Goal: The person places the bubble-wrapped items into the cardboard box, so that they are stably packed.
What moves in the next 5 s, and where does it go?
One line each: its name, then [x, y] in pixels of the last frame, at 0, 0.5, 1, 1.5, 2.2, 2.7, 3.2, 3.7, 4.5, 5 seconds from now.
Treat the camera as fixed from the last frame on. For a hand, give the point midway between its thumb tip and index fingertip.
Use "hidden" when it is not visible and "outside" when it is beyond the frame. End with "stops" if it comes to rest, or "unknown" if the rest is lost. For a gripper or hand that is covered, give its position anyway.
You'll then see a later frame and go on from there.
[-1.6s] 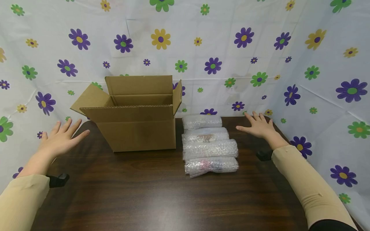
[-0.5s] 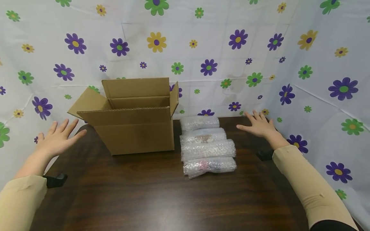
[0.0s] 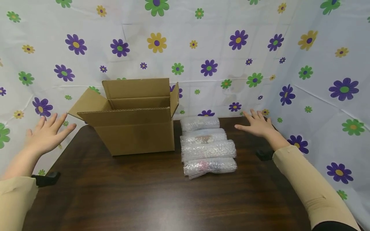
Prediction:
bubble-wrapped pink item: [210, 166] [210, 166] [210, 166] [210, 166] [210, 166] [210, 166] [209, 165] [209, 166] [209, 162] [208, 151]
left hand: [65, 119] [46, 90] [86, 77] [92, 85] [96, 102] [98, 113] [101, 118] [99, 119] unknown

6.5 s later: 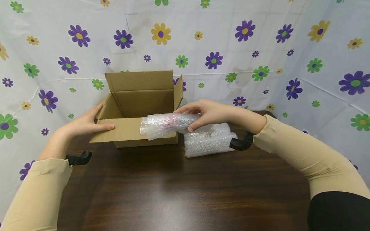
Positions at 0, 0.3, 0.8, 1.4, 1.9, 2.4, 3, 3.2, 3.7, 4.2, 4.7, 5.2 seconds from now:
bubble-wrapped pink item: [175, 123] [155, 118] [140, 107] [136, 103] [138, 105] [138, 108] [140, 112] [139, 113] hidden hidden hidden hidden
right hand: [180, 121] [162, 117] [142, 107] [137, 102] [139, 104] [139, 107] [140, 111] [141, 112] [141, 113] [141, 111] [178, 121] [207, 139]

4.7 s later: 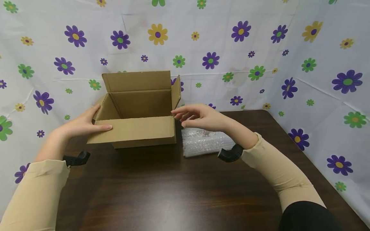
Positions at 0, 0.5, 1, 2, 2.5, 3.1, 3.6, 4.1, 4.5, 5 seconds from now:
large bubble-wrapped white item: [209, 145] [209, 145] [209, 145] [209, 144] [208, 141] [207, 139] [212, 138] [214, 128] [205, 115] [177, 103]
right hand: [176, 120] [205, 138] [210, 147] [210, 146] [209, 142] [208, 141] [213, 139] [215, 127] [206, 114] [180, 103]

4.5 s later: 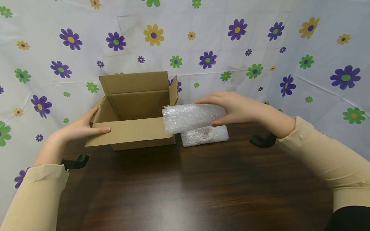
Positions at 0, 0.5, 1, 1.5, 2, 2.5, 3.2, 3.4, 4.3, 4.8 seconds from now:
large bubble-wrapped white item: [199, 116] [170, 105] [135, 96] [123, 90] [124, 91] [132, 95] [137, 97] [136, 96] [138, 98] [138, 100]
right hand: [203, 115] [176, 103] [142, 95] [125, 89] [126, 90] [133, 93] [138, 95] [136, 94] [138, 96] [139, 99]

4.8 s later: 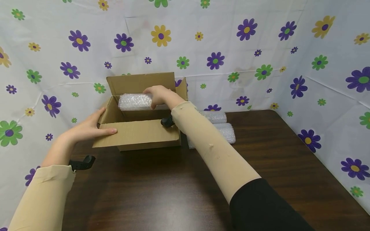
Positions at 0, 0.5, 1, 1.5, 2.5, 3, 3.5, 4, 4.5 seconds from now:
large bubble-wrapped white item: [145, 101] [142, 120] hidden hidden hidden hidden hidden hidden hidden
right hand: [145, 100] [145, 100] [139, 101] [175, 107] [214, 138] [212, 140] [212, 140] [211, 139] [213, 136]

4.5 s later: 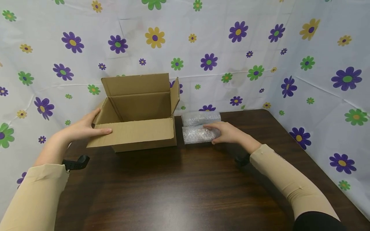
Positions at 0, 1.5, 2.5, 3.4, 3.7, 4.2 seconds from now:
small bubble-wrapped brown-patterned item: [206, 133] [208, 127] [215, 102] [196, 74] [184, 70] [159, 74]
right hand: [208, 135] [213, 126] [221, 101] [203, 72] [190, 68] [166, 72]

